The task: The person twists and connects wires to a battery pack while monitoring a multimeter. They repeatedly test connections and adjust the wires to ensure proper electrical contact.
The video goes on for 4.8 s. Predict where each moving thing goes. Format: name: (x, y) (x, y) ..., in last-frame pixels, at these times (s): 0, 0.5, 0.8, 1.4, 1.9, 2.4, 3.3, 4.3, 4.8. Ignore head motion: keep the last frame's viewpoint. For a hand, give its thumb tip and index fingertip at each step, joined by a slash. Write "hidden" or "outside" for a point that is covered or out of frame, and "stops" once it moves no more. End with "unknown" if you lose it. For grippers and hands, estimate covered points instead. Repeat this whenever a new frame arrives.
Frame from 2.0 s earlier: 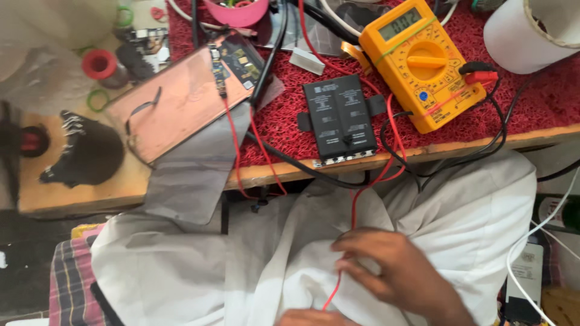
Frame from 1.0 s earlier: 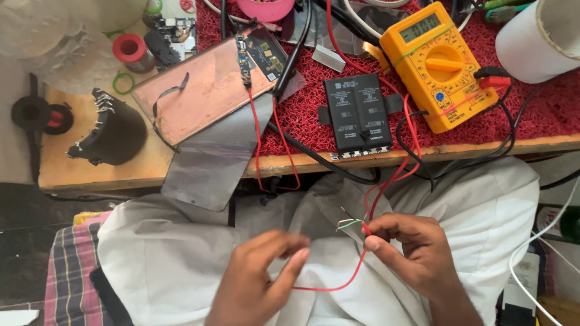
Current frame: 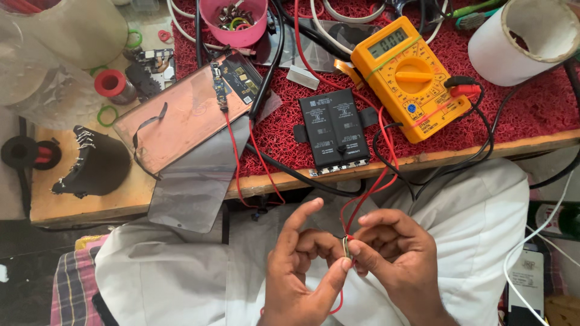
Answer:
red cable with stripped coloured cores: (349, 238) (350, 238) (349, 240) (341, 259) (343, 264) (355, 260) (355, 257) (357, 271) (352, 307)
left hand: (346, 260)/(322, 204) (329, 253)/(326, 233) (324, 254)/(317, 226) (329, 254)/(323, 226) (333, 244)/(333, 237) (339, 247)/(332, 226) (346, 252)/(341, 244) (346, 273)/(340, 254) (332, 285)/(330, 278)
right hand: (357, 247)/(363, 225) (354, 253)/(357, 239) (352, 254)/(359, 235) (351, 251)/(350, 239) (355, 257)/(355, 248) (373, 242)/(374, 233) (367, 244)/(366, 234) (365, 267)/(365, 255) (361, 322)/(360, 317)

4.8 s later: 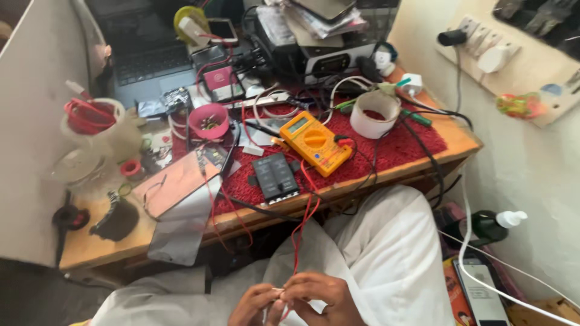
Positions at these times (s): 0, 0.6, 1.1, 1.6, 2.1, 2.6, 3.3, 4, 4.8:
red cable with stripped coloured cores: (290, 299) hidden hidden (282, 257) (294, 267) (274, 292) (283, 281) (282, 281) (288, 287)
black multimeter lead: (362, 186) (362, 186) (352, 184) (353, 182) (354, 179) (341, 225) (320, 258) (317, 263) (295, 269)
right hand: (290, 297)/(285, 290) (341, 231)/(327, 221) (335, 223)/(324, 210) (350, 236)/(345, 228) (360, 199)/(355, 173) (345, 247)/(335, 216) (334, 263)/(330, 251) (330, 268)/(327, 260) (367, 207)/(358, 202)

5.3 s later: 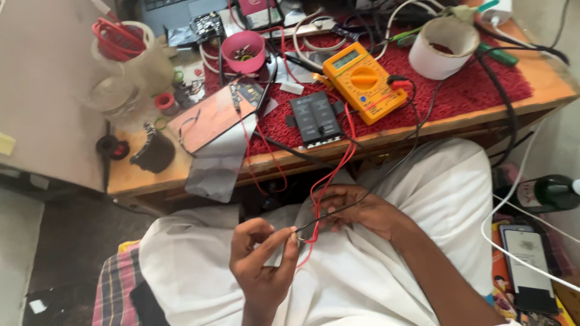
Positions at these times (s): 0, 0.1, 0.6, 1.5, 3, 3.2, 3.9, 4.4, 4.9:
red cable with stripped coloured cores: (314, 236) (307, 239) (310, 238) (301, 231) (304, 221) (302, 223) (303, 229) (302, 234) (301, 234)
thin red multimeter lead: (306, 257) (306, 257) (290, 265) (284, 252) (266, 302) (288, 291) (306, 271) (313, 272) (313, 272)
black multimeter lead: (313, 223) (304, 222) (293, 209) (299, 215) (319, 219) (327, 222) (340, 227) stops
left hand: (293, 236)/(289, 228) (286, 234)/(283, 226) (273, 223)/(280, 218) (282, 226)/(288, 223) (302, 227)/(304, 232) (311, 232)/(312, 237) (326, 241)/(326, 244) (331, 244)/(330, 246) (332, 245)/(330, 245)
right hand: (338, 216)/(320, 198) (334, 215)/(319, 199) (333, 228)/(326, 214) (269, 294)/(263, 289) (366, 286)/(340, 282) (370, 246)/(350, 246) (355, 254)/(351, 251) (350, 248)/(348, 247) (352, 247)/(347, 247)

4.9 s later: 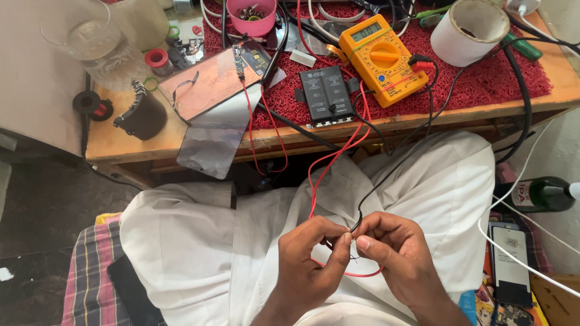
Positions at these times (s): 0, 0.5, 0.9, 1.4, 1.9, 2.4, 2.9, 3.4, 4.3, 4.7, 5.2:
thin red multimeter lead: (362, 275) (364, 274) (366, 277) (366, 280) (365, 280) (366, 279) (365, 279) (365, 280) (346, 262) stops
black multimeter lead: (359, 220) (358, 216) (359, 219) (358, 219) (358, 219) (358, 219) (358, 219) (358, 219) (357, 216) (349, 228) (345, 221)
left hand: (347, 237)/(346, 237) (350, 235)/(347, 236) (348, 238)/(347, 239) (349, 239)/(346, 240) (347, 238)/(345, 241) (347, 238)/(346, 241) (347, 239)/(345, 242) (346, 238)/(345, 241) (331, 232)/(335, 225) (329, 228)/(332, 220) (324, 223)/(332, 219)
right hand: (364, 241)/(358, 239) (361, 240)/(359, 241) (361, 244)/(360, 244) (359, 246)/(359, 248) (358, 245)/(358, 247) (358, 245)/(358, 247) (357, 245)/(357, 246) (357, 244)/(357, 246) (353, 224)/(352, 215) (346, 235)/(347, 225) (345, 230)/(342, 219)

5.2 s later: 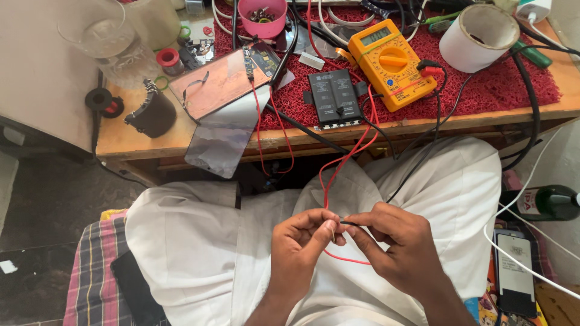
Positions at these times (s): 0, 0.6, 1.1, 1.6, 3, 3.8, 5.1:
thin red multimeter lead: (349, 260) (349, 260) (349, 260) (349, 260) (349, 260) (349, 260) (363, 277)
black multimeter lead: (351, 223) (349, 225) (348, 223) (348, 226) (353, 223) (361, 209) (348, 219)
left hand: (330, 224)/(338, 221) (326, 225)/(335, 221) (332, 227)/(335, 222) (333, 227)/(335, 225) (343, 251)/(344, 242) (349, 258)/(352, 242) (332, 228)/(335, 227)
right hand: (351, 231)/(348, 221) (350, 232)/(347, 221) (350, 230)/(349, 220) (348, 233)/(348, 224) (351, 240)/(352, 234) (351, 241)/(355, 240) (366, 248)/(358, 233)

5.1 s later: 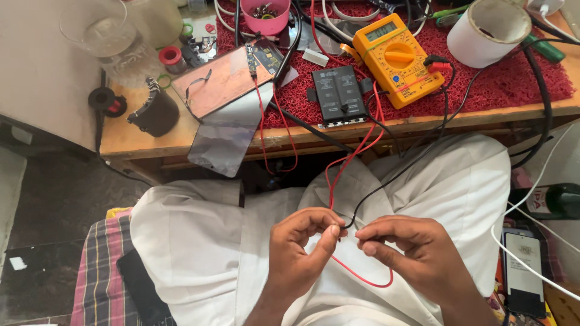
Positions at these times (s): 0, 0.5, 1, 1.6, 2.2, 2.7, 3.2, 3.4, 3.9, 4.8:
thin red multimeter lead: (369, 283) (360, 278) (353, 263) (355, 266) (354, 264) stops
right hand: (371, 250)/(362, 234) (351, 249)/(350, 234) (350, 249)/(351, 240) (358, 250)/(363, 245) (357, 251)/(362, 246) stops

